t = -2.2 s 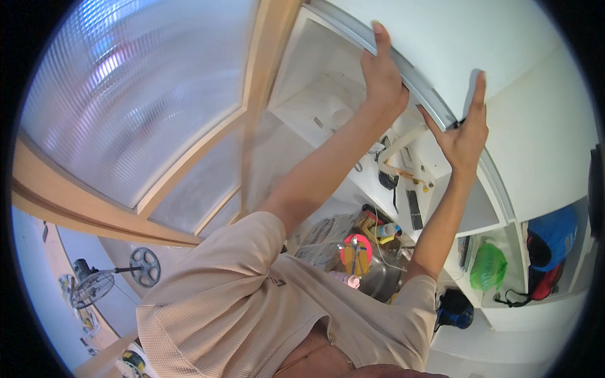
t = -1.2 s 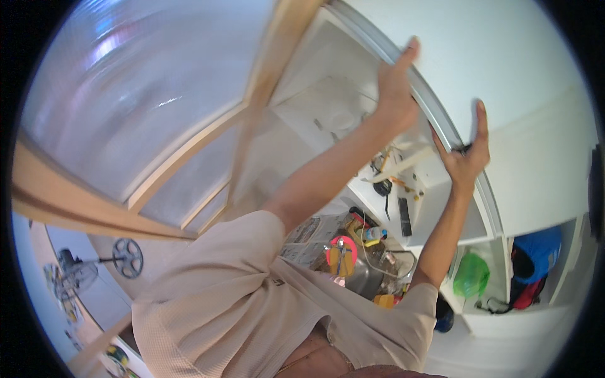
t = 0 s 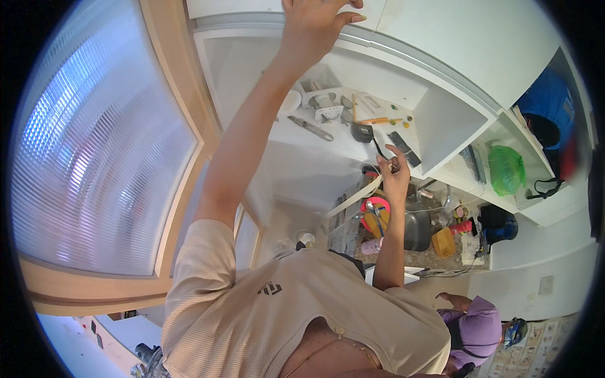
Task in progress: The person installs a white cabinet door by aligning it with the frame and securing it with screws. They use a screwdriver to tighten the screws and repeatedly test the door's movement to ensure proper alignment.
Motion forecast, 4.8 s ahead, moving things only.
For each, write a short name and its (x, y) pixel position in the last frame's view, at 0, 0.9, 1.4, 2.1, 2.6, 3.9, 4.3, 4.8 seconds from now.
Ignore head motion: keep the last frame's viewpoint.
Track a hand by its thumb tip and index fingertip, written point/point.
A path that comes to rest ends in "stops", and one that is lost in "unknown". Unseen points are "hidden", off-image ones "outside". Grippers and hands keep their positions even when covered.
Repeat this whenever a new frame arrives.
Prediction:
white cabinet door with aluminium handle strip: (260, 8) (279, 4) (281, 1) outside outside (261, 4) stops
crumpled strip of masking tape: (361, 195) (368, 202) (368, 210) (370, 216) (370, 218) (376, 217) (372, 211) (366, 216)
stubby black screwdriver: (394, 165) (395, 182) hidden hidden hidden hidden hidden hidden
left hand: (359, 16)/(357, 3) (371, 56)/(368, 40) (371, 51)/(373, 45) (382, 53)/(378, 49) (380, 54)/(376, 46) (369, 30)/outside unknown
right hand: (378, 158)/(385, 147) (382, 176)/(386, 169) (382, 187)/(385, 182) (383, 190)/(385, 184) (384, 193)/(386, 188) (390, 196)/(391, 190) (384, 189)/(387, 184) (380, 196)/(383, 191)

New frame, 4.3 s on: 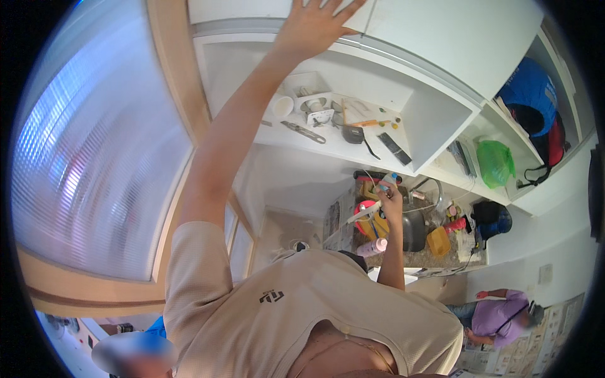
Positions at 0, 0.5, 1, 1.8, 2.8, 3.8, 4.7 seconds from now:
crumpled strip of masking tape: (367, 211) (362, 216) (366, 224) (338, 203) (369, 177) (438, 133) (421, 124)
stubby black screwdriver: hidden hidden hidden hidden (384, 189) (453, 137) (450, 117)
right hand: (377, 189)/(379, 183) (373, 195)/(376, 191) (377, 203)/(379, 199) (351, 188)/(347, 182) (397, 164)/(408, 147) (465, 111)/(472, 96) (454, 93)/(468, 89)

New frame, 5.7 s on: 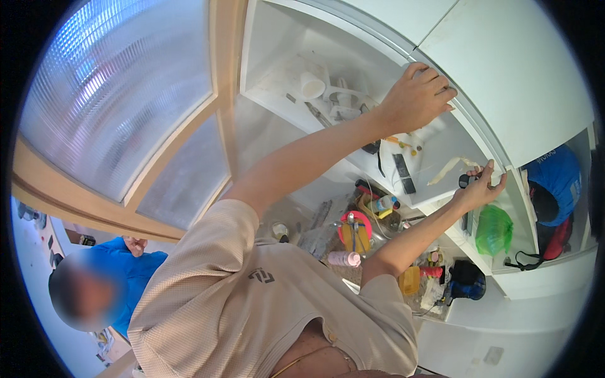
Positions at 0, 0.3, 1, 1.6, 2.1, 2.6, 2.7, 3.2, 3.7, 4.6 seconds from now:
white cabinet door with aluminium handle strip: (515, 80) (514, 74) (510, 72) (499, 99) (495, 103) (502, 96) (505, 98) (495, 99) stops
crumpled strip of masking tape: (452, 164) (451, 166) (454, 169) (451, 164) (453, 165) (453, 164) (451, 162) (433, 145) (437, 144) (437, 142)
stubby black screwdriver: (465, 180) (465, 181) (465, 181) (462, 176) (463, 179) (463, 176) (462, 174) (453, 147) stops
left hand: (448, 108)/(451, 98) (445, 95)/(448, 98) (443, 93)/(449, 99) (434, 91)/(443, 93) (440, 96)/(445, 92) (437, 106)/(447, 106) (438, 113)/(447, 112) (436, 115)/(446, 105) (421, 44)/(434, 58) (419, 46)/(430, 61)
right hand: (490, 163)/(503, 172) (490, 161)/(505, 171) (493, 163)/(506, 175) (488, 161)/(504, 171) (487, 160)/(501, 165) (490, 160)/(505, 169) (488, 159)/(503, 169) (488, 132)/(471, 141) stops

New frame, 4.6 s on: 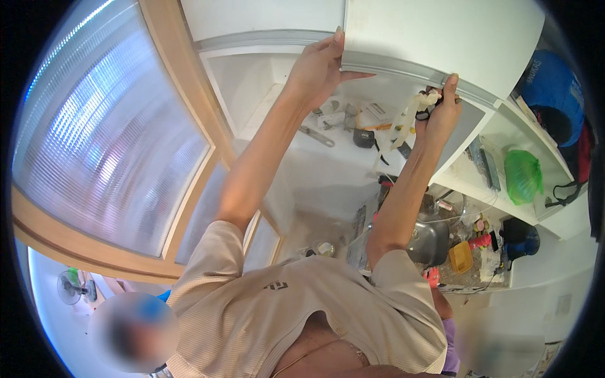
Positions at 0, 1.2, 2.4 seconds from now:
white cabinet door with aluminium handle strip: (440, 38) (415, 35) (435, 77)
crumpled strip of masking tape: (412, 111) (424, 127) hidden
stubby black screwdriver: (425, 109) (443, 119) hidden
left hand: (340, 34)/(362, 40) (361, 72)/(367, 76) (376, 85)/(410, 94)
right hand: (457, 76)/(441, 93) (472, 96)/(450, 88) (481, 105)/(470, 81)

